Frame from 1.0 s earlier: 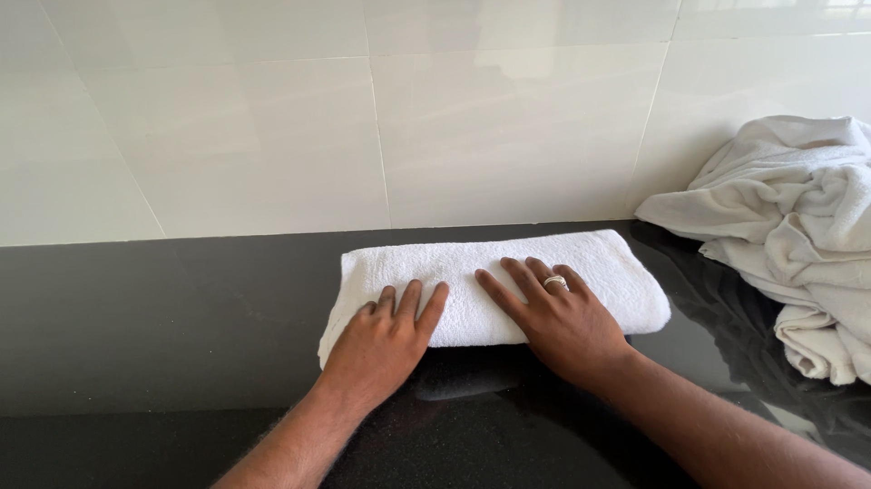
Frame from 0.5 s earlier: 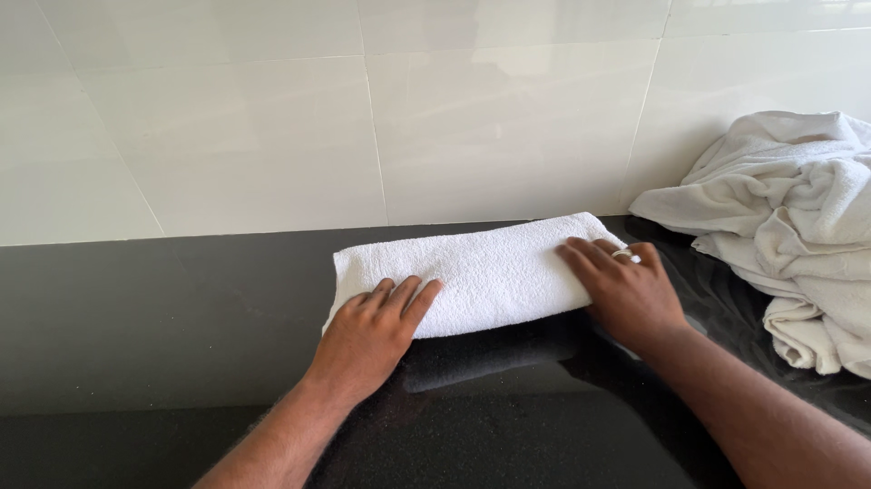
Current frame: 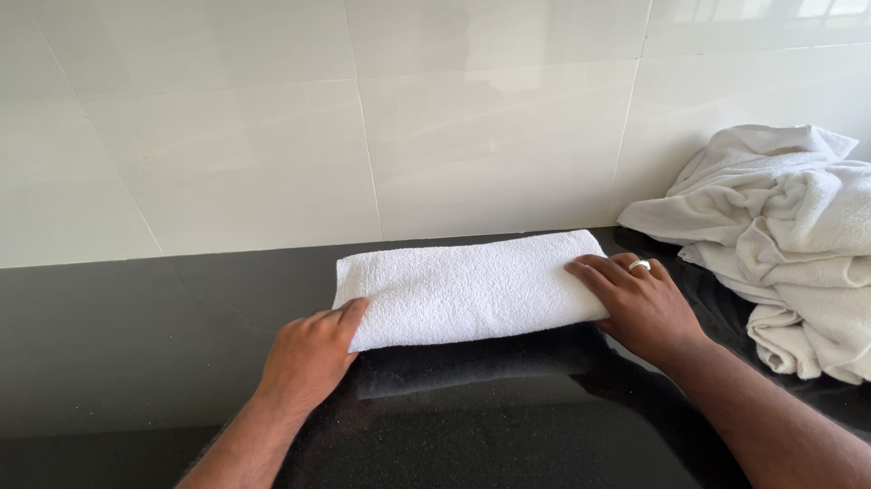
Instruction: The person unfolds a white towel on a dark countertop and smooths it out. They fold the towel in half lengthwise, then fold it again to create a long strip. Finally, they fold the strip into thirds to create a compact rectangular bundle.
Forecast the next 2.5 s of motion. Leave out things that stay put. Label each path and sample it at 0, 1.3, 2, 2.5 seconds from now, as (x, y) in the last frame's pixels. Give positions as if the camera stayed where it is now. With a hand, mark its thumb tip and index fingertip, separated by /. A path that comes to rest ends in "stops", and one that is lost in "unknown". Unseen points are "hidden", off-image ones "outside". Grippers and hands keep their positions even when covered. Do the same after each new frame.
folded white towel: (472, 291) (372, 302) (155, 324) (170, 278)
left hand: (353, 349)/(362, 305) (358, 375)/(354, 287) (134, 381)/(71, 352) (160, 353)/(110, 305)
right hand: (595, 325)/(566, 262) (468, 342)/(508, 255) (246, 355)/(296, 270) (254, 309)/(304, 235)

